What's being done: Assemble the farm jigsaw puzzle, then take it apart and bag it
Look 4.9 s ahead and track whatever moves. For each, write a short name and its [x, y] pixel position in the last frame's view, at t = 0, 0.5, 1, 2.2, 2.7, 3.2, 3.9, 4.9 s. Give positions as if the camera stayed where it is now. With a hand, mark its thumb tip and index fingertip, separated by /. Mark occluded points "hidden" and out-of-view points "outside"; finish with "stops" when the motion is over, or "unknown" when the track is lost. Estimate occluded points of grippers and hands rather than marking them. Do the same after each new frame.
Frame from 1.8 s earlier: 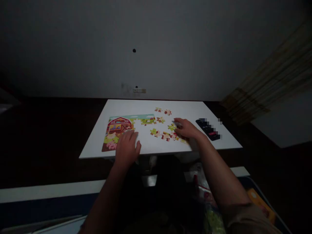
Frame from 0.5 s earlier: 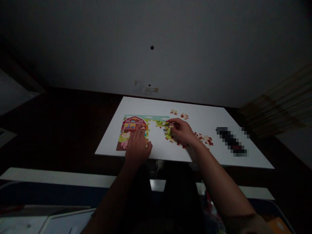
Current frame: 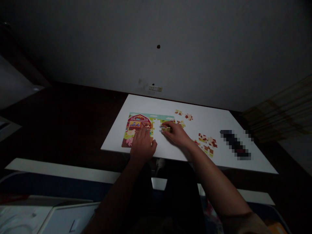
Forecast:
green jigsaw piece: [164, 129] [166, 126] [164, 127] [159, 122] [171, 127] [169, 126] [166, 126] [175, 129]
right hand: [166, 132]/[163, 125] [172, 127]/[170, 123] [168, 129]/[164, 118] [164, 121]/[162, 117] [175, 128]/[175, 124] unknown

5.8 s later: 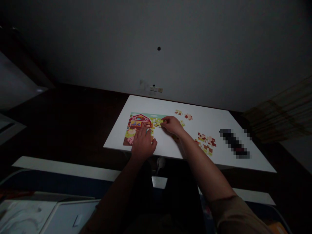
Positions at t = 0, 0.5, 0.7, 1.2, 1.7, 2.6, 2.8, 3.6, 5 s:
left hand: [154, 139]/[153, 130] [154, 139]/[152, 130] [153, 139]/[153, 131] [154, 139]/[153, 130] [154, 139]/[154, 130] [154, 139]/[153, 130] [154, 139]/[153, 130] [167, 135]/[166, 125] [167, 136]/[167, 128]
right hand: [162, 124]/[162, 121] [162, 124]/[160, 121] [162, 125]/[160, 123] [161, 127]/[160, 124] [159, 130]/[157, 125] [166, 124]/[164, 119] [165, 125]/[164, 120] [174, 127]/[169, 124] [173, 128]/[169, 124]

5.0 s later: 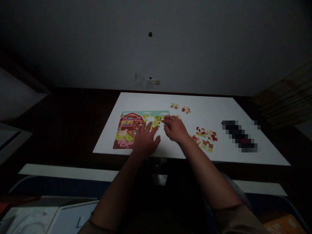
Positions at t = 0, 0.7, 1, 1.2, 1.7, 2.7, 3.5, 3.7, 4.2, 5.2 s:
green jigsaw piece: [155, 123] [154, 124] [154, 124] [154, 124] [154, 124] [153, 125] [148, 119] stops
left hand: [159, 136]/[159, 126] [159, 136]/[159, 128] [157, 135]/[158, 127] [158, 136]/[158, 127] [158, 136]/[157, 127] [153, 129]/[151, 122] [150, 121]/[149, 116] [150, 121]/[149, 116] [153, 122]/[151, 117] [144, 138]/[142, 126]
right hand: [166, 125]/[162, 121] [167, 125]/[162, 121] [167, 125]/[162, 121] [167, 125]/[162, 121] [167, 125]/[162, 122] [167, 126]/[163, 122] [167, 126]/[163, 122] [167, 126]/[163, 122] [167, 126]/[162, 122] [209, 140]/[203, 135]

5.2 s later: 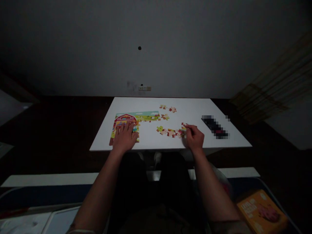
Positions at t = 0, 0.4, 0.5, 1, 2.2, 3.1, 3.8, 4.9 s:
green and pale pink jigsaw piece: [161, 130] [161, 130] [161, 130] [161, 130] [146, 124] [142, 131] stops
pink and red-brown jigsaw piece: [171, 133] [171, 133] [171, 133] hidden hidden hidden [172, 133] [151, 125]
right hand: [189, 130]/[185, 127] [196, 132]/[192, 131] [197, 132]/[193, 131] [165, 135]/[167, 129] [149, 122]/[149, 120] [144, 129]/[143, 127] [179, 133]/[176, 126] [153, 123]/[152, 121]

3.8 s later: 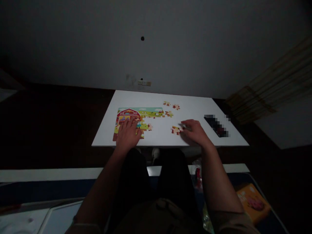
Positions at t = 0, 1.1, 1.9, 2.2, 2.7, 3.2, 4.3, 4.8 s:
pink and red-brown jigsaw piece: [176, 130] [156, 121] [155, 125] [155, 125] [159, 124] [146, 120] stops
right hand: [185, 130]/[182, 123] [158, 119]/[157, 116] [159, 123]/[157, 123] [159, 123]/[156, 123] [162, 122]/[159, 121] [149, 116]/[148, 116] [151, 118]/[148, 114] [151, 118]/[151, 117]

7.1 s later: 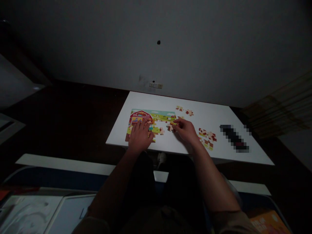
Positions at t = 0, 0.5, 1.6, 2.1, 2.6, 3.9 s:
pink and red-brown jigsaw piece: [171, 127] [180, 125] [174, 124] [177, 128] [180, 134] [180, 134]
right hand: [175, 126]/[174, 122] [185, 125]/[183, 122] [178, 122]/[176, 122] [181, 125]/[180, 121] [201, 127]/[197, 122] [209, 148]/[211, 141]

